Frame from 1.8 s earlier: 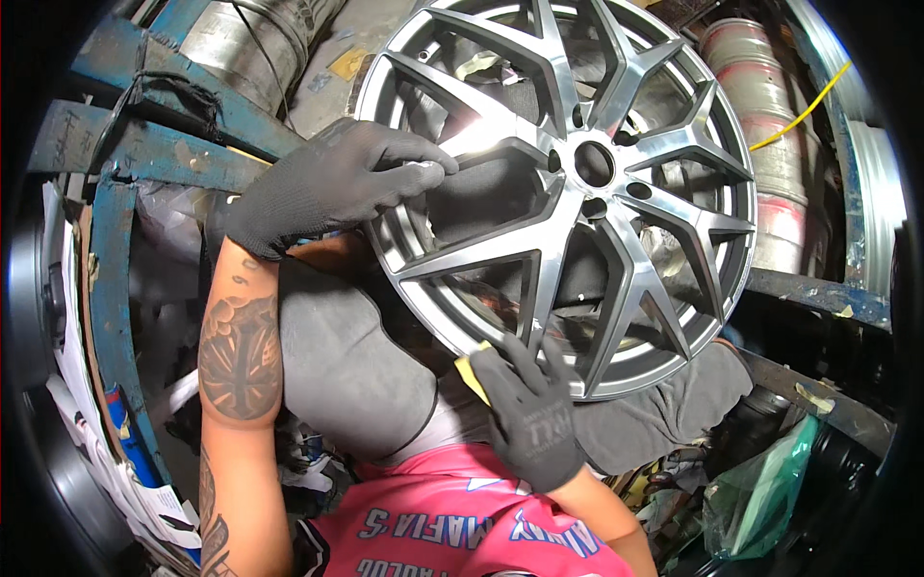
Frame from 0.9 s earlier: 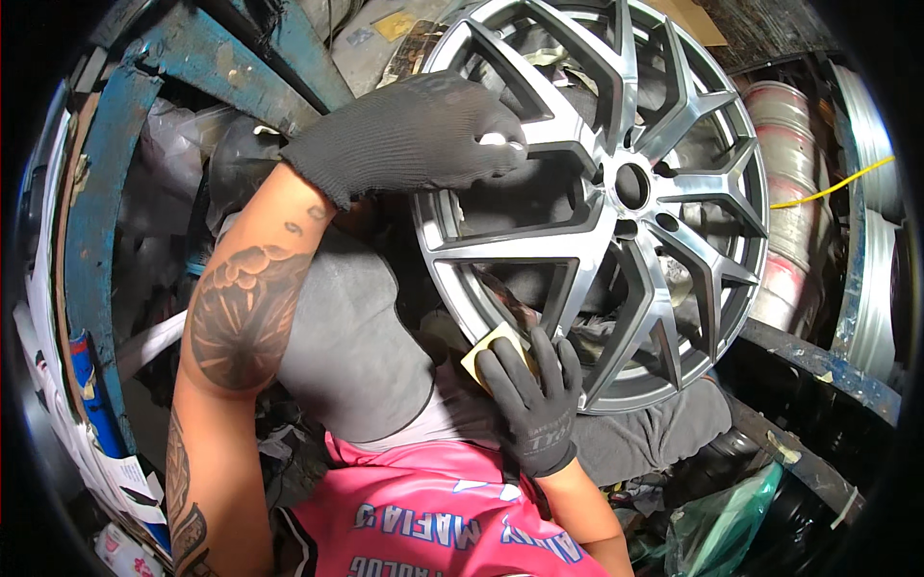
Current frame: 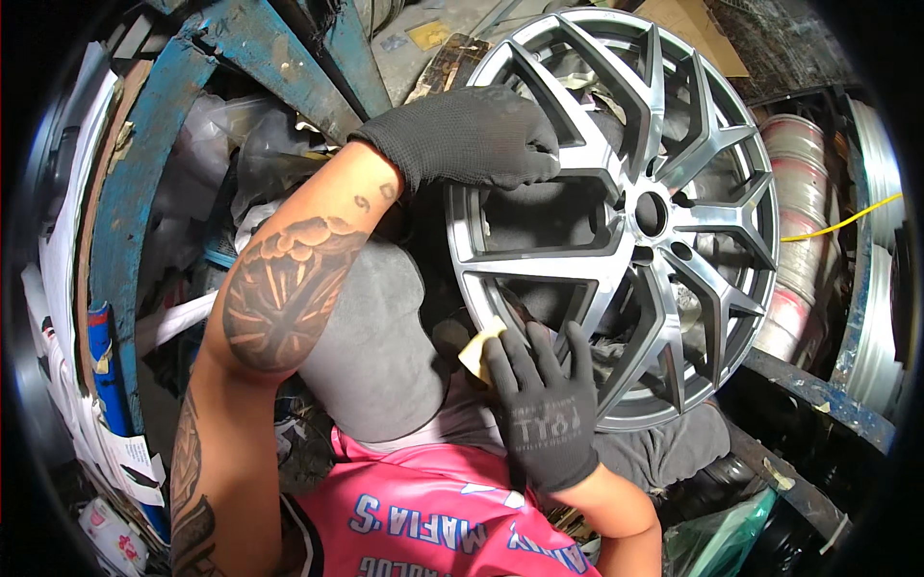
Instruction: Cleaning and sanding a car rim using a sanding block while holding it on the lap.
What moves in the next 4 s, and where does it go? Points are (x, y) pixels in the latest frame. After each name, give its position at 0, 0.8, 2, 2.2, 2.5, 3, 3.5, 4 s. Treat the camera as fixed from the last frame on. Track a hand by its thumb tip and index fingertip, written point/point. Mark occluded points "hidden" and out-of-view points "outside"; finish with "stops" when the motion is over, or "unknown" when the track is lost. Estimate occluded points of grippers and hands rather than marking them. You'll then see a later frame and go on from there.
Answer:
silver alloy car rim: (650, 213) (681, 218) (658, 208) (653, 201) (651, 202) (656, 206) (658, 208) (668, 215)
yellow sanding block: (484, 351) (572, 298) (532, 289) (522, 274) (530, 279) (533, 285) (549, 288) (499, 278)
left hand: (558, 174)/(540, 152) (567, 264)/(583, 247) (526, 165)/(510, 149) (527, 164)/(510, 154) (530, 162)/(512, 155) (534, 164)/(515, 158) (550, 154)/(535, 143) (526, 137)/(518, 138)
right hand: (500, 393)/(497, 343) (596, 309)/(581, 302) (542, 336)/(538, 280) (545, 314)/(535, 272) (550, 322)/(540, 282) (544, 313)/(534, 268) (548, 333)/(541, 288) (518, 317)/(522, 267)

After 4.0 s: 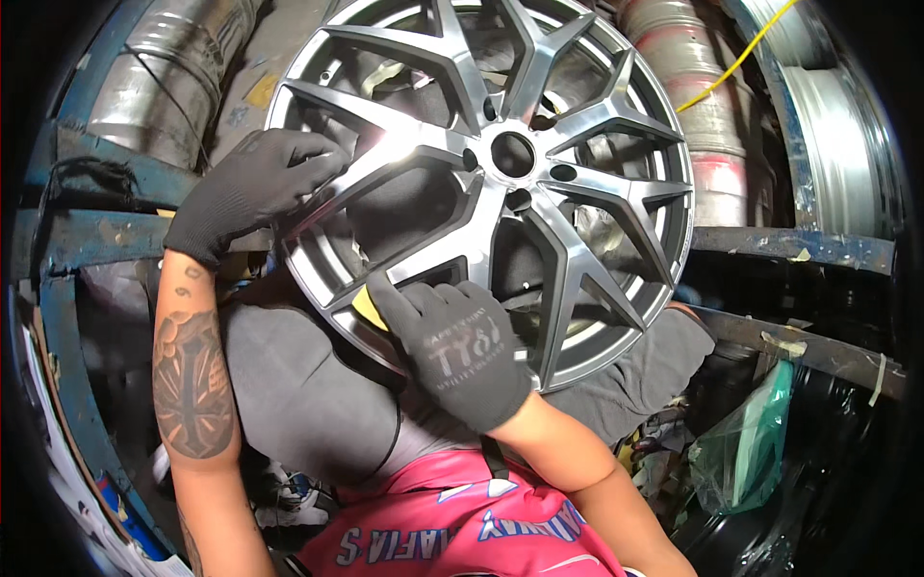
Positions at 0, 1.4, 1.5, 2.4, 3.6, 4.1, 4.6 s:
silver alloy car rim: (513, 154) (558, 148) (558, 148) (515, 150) (491, 148) (493, 150) (499, 150)
yellow sanding block: (370, 304) (569, 183) (576, 181) (469, 262) (395, 281) (390, 290) (402, 309)
left hand: (332, 164)/(334, 165) (547, 197)/(564, 158) (555, 176)/(571, 161) (418, 73)/(424, 64) (476, 72)/(471, 69) stops
right hand: (406, 330)/(385, 284) (600, 191)/(604, 187) (607, 186)/(610, 186) (468, 300)/(474, 280) (429, 326)/(387, 271) (421, 328)/(393, 285) (441, 342)/(404, 292)

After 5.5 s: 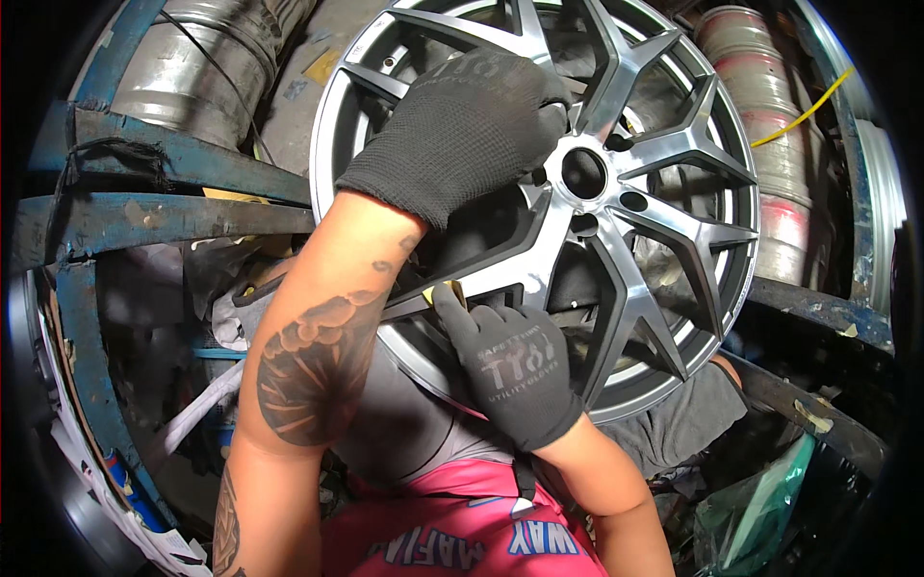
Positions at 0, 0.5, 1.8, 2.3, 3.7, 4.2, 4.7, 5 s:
silver alloy car rim: (582, 173) (581, 176) (586, 174) (599, 179) (592, 174) (587, 165) stops
yellow sanding block: (442, 294) (455, 323) (454, 324) (495, 311) hidden hidden hidden hidden
left hand: (551, 116)/(538, 107) (548, 115)/(538, 111) (533, 109)/(527, 94) (535, 101)/(526, 85) (458, 116)/(458, 164) (462, 150)/(491, 196) (479, 161)/(502, 226) (484, 165)/(502, 226)
right hand: (475, 347)/(451, 293) (482, 357)/(460, 308) (479, 357)/(459, 308) (526, 357)/(512, 327) (730, 295)/(718, 280) (747, 215)/(748, 209) (748, 282)/(739, 258) (746, 245)/(730, 243)

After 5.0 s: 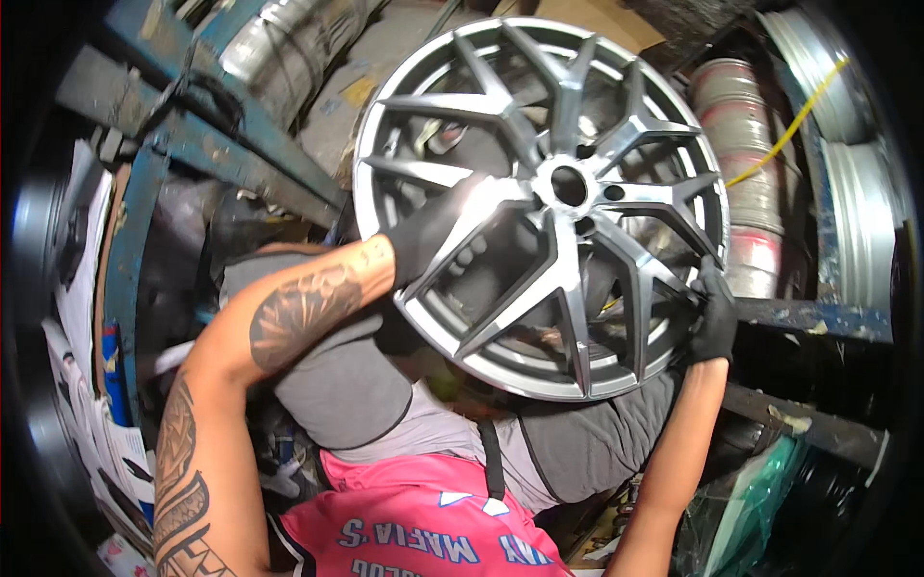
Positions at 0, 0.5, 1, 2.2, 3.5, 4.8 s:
silver alloy car rim: (567, 186) (563, 192) (556, 189) (560, 191) (556, 193) (534, 189)
yellow sanding block: hidden (662, 214) (490, 316) (484, 308) (501, 376) (414, 357)
left hand: (483, 174)/(493, 229) (508, 249)/(484, 285) (489, 203)/(478, 195) (446, 203)/(437, 199) (368, 100)/(389, 94) (404, 133)/(416, 131)
right hand: (714, 263)/(700, 263) (643, 247)/(658, 247) (520, 349)/(482, 309) (506, 339)/(477, 302) (492, 391)/(486, 364) (442, 379)/(420, 342)

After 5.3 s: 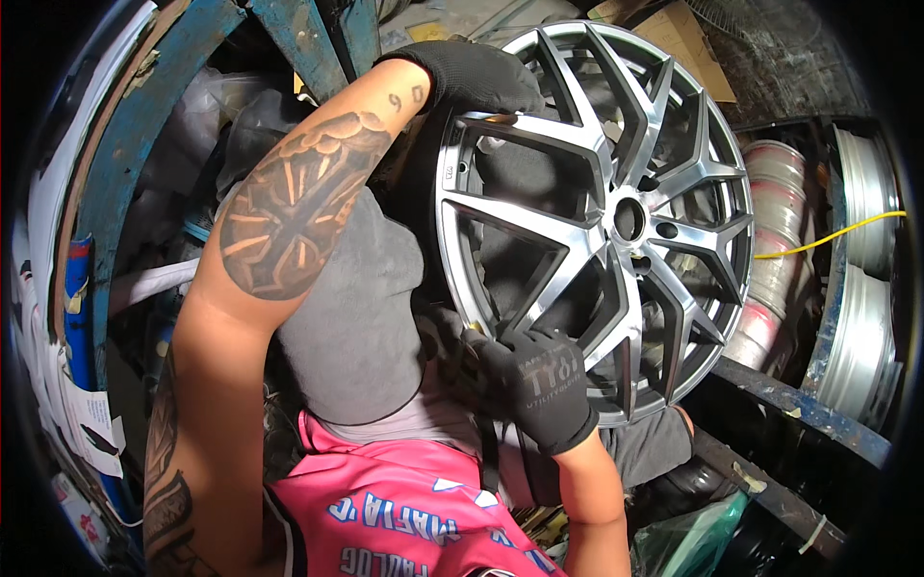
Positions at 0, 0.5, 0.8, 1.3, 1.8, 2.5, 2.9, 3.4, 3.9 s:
yellow sanding block: (472, 332) (467, 345) (461, 346) (465, 347) (458, 346) (461, 346) (462, 352) (457, 349) (468, 362)
left hand: (508, 115)/(531, 111) (504, 112)/(530, 108) (506, 118)/(534, 108) (509, 117)/(524, 109) (516, 118)/(527, 113) (543, 110)/(518, 110) (501, 116)/(522, 110) (506, 118)/(520, 107) (491, 114)/(517, 107)

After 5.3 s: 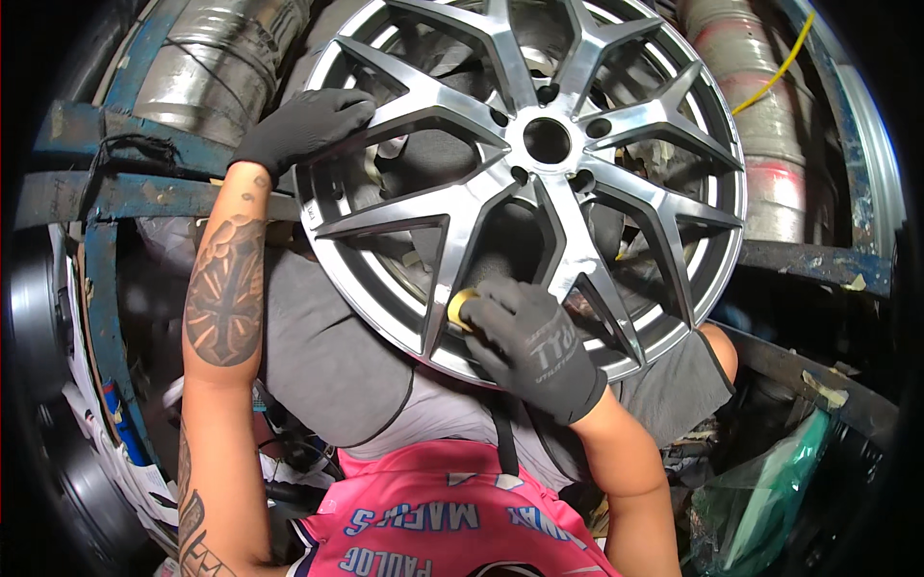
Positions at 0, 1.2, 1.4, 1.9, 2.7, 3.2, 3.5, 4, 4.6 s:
yellow sanding block: (462, 309) (466, 301) (463, 300) (472, 315) (455, 307) (473, 299) (448, 277) (456, 268) (472, 268)
left hand: (366, 116)/(368, 110) (403, 107)/(393, 110) (401, 106)/(390, 110) (398, 105)/(389, 112) (397, 105)/(381, 112) (392, 100)/(384, 107) (397, 107)/(383, 108) (391, 106)/(373, 114) (405, 110)/(384, 115)
right hand: (478, 339)/(476, 311) (502, 330)/(458, 293) (498, 334)/(454, 294) (500, 339)/(464, 307) (489, 331)/(456, 296) (510, 342)/(470, 289) (492, 307)/(450, 261) (505, 301)/(458, 267) (507, 309)/(468, 273)

